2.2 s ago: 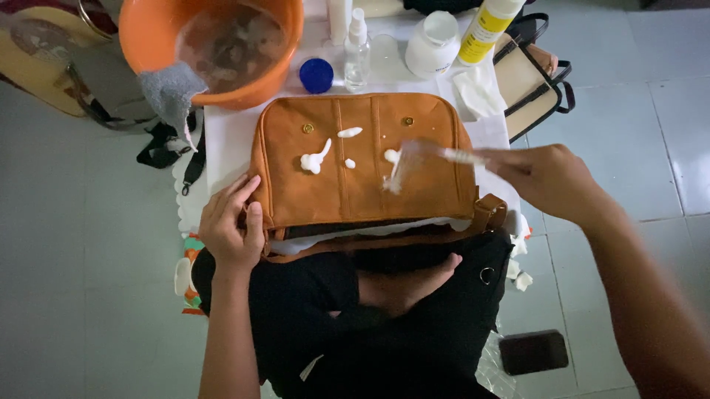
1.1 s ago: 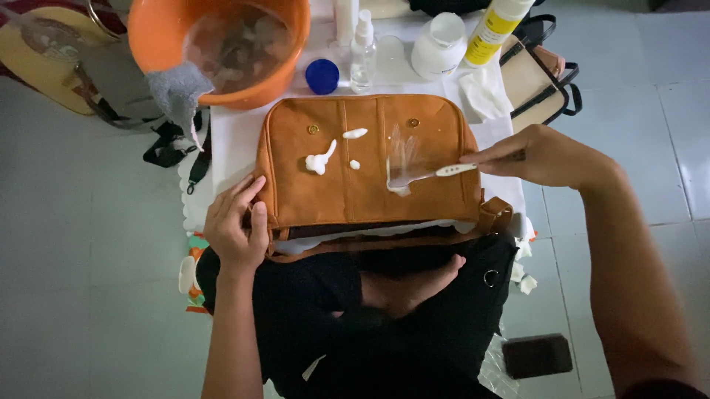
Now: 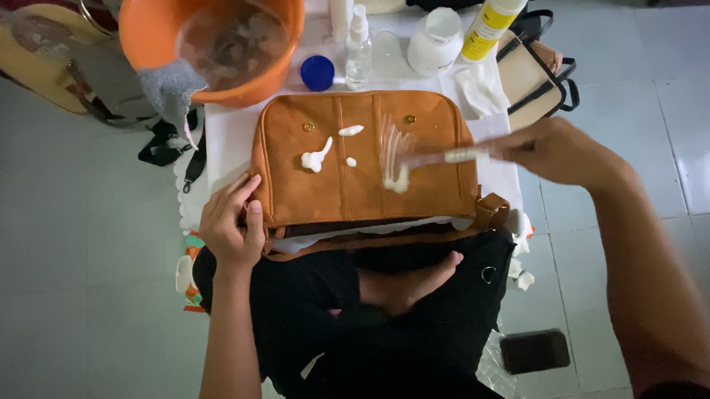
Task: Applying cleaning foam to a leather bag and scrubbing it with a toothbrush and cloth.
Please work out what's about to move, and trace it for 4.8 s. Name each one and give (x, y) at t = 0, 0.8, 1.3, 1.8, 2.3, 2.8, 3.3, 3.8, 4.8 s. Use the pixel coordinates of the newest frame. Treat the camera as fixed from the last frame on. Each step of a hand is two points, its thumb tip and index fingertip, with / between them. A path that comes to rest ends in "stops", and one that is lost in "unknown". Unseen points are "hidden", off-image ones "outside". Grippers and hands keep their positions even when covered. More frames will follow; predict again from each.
white and lilac toothbrush: (457, 155) (450, 181) (459, 187) (457, 173) (466, 165) (469, 155) (453, 140) (397, 133) (411, 144)
right hand: (497, 157)/(487, 149) (489, 186)/(475, 174) (503, 192)/(483, 179) (505, 177)/(488, 165) (513, 169)/(502, 162) (513, 160)/(501, 152) (485, 140)/(478, 134) (417, 126)/(422, 121) (442, 139)/(419, 131)

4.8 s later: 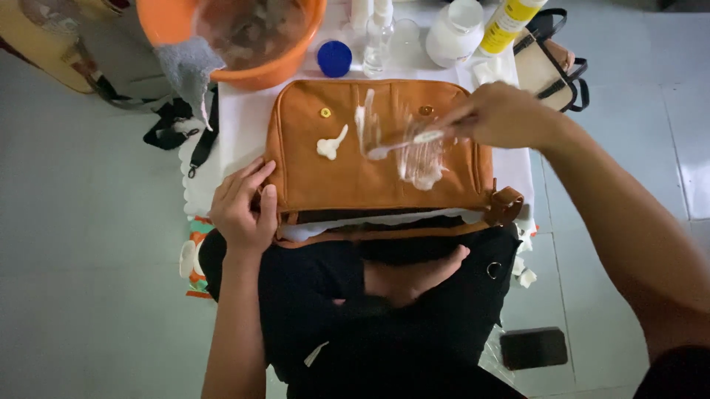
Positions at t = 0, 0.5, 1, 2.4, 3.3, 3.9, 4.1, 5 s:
white and lilac toothbrush: (425, 137) (433, 143) (428, 128) (434, 157) (432, 175) (413, 170) (421, 167) (411, 108)
right hand: (456, 133)/(434, 125) (453, 133)/(452, 135) (457, 123)/(453, 121) (459, 145)/(458, 148) (456, 164)/(452, 164) (435, 164)/(429, 161) (448, 162)/(442, 160) (446, 111)/(439, 104)

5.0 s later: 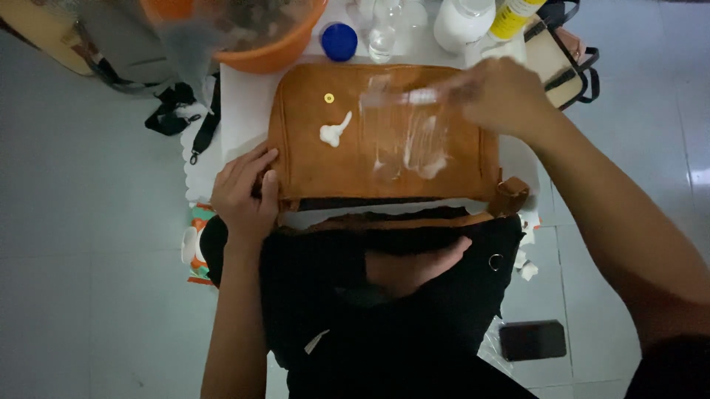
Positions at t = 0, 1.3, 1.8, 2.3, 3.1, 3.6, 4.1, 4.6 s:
white and lilac toothbrush: (419, 96) (419, 166) (443, 137) (458, 156) (484, 168) (497, 121) (500, 142) (500, 165)
right hand: (456, 100)/(448, 93) (451, 156)/(456, 154) (472, 134)/(467, 128) (485, 149)/(491, 145) (506, 164)/(523, 164) (525, 123)/(535, 119) (525, 140)/(547, 142) (533, 161)/(532, 159)

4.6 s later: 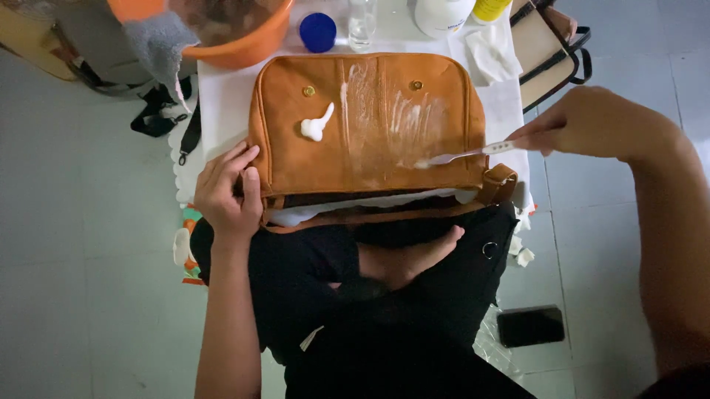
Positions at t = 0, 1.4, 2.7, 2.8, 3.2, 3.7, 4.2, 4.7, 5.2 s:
white and lilac toothbrush: (491, 149) (433, 206) (414, 219) (439, 212) (458, 209) (413, 213) (452, 193) (429, 190) (422, 184)
right hand: (525, 143)/(525, 141) (443, 241)/(438, 221) (417, 261)/(417, 222) (446, 255)/(444, 219) (458, 248)/(464, 213) (417, 254)/(416, 222) (460, 239)/(462, 197) (445, 234)/(428, 184) (439, 231)/(421, 180)

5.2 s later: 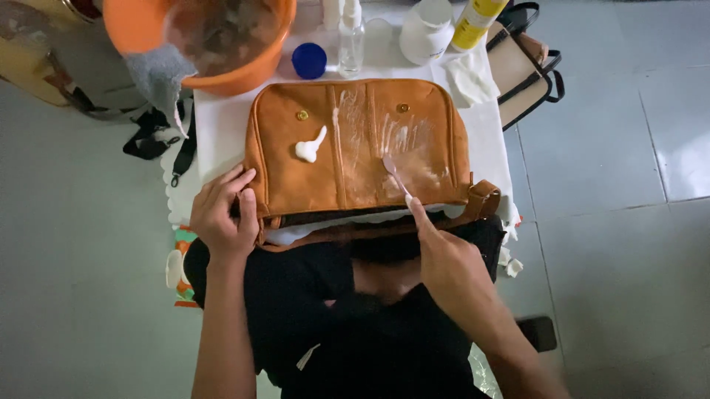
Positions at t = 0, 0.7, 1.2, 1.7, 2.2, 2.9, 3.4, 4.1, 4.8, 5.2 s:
white and lilac toothbrush: (409, 198) (442, 167) (461, 149) (463, 103) (472, 119) (477, 106) (474, 144) (439, 126) (432, 137) (429, 109)
right hand: (427, 243)/(408, 194) (513, 172)/(517, 185) (480, 142)/(489, 156) (478, 101)/(491, 101) (492, 119)/(498, 118) (499, 112)/(505, 116) (494, 141)/(501, 146) (467, 124)/(471, 121) (452, 137)/(461, 135) (458, 110)/(464, 111)

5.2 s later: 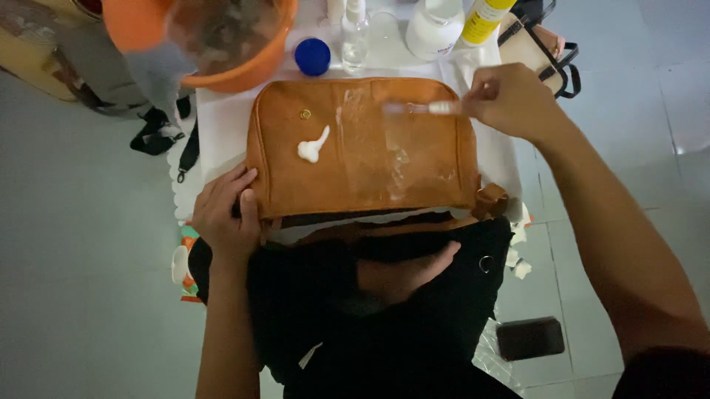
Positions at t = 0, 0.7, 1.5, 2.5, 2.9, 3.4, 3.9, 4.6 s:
white and lilac toothbrush: (439, 107) (464, 95) (442, 127) (432, 139) (419, 169) (425, 210) (463, 216) (414, 244)
right hand: (469, 109)/(476, 110) (486, 107)/(499, 99) (450, 157)/(446, 126) (435, 168)/(438, 145) (424, 194)/(419, 171) (434, 243)/(427, 223) (478, 245)/(472, 223) (429, 275)/(421, 248)

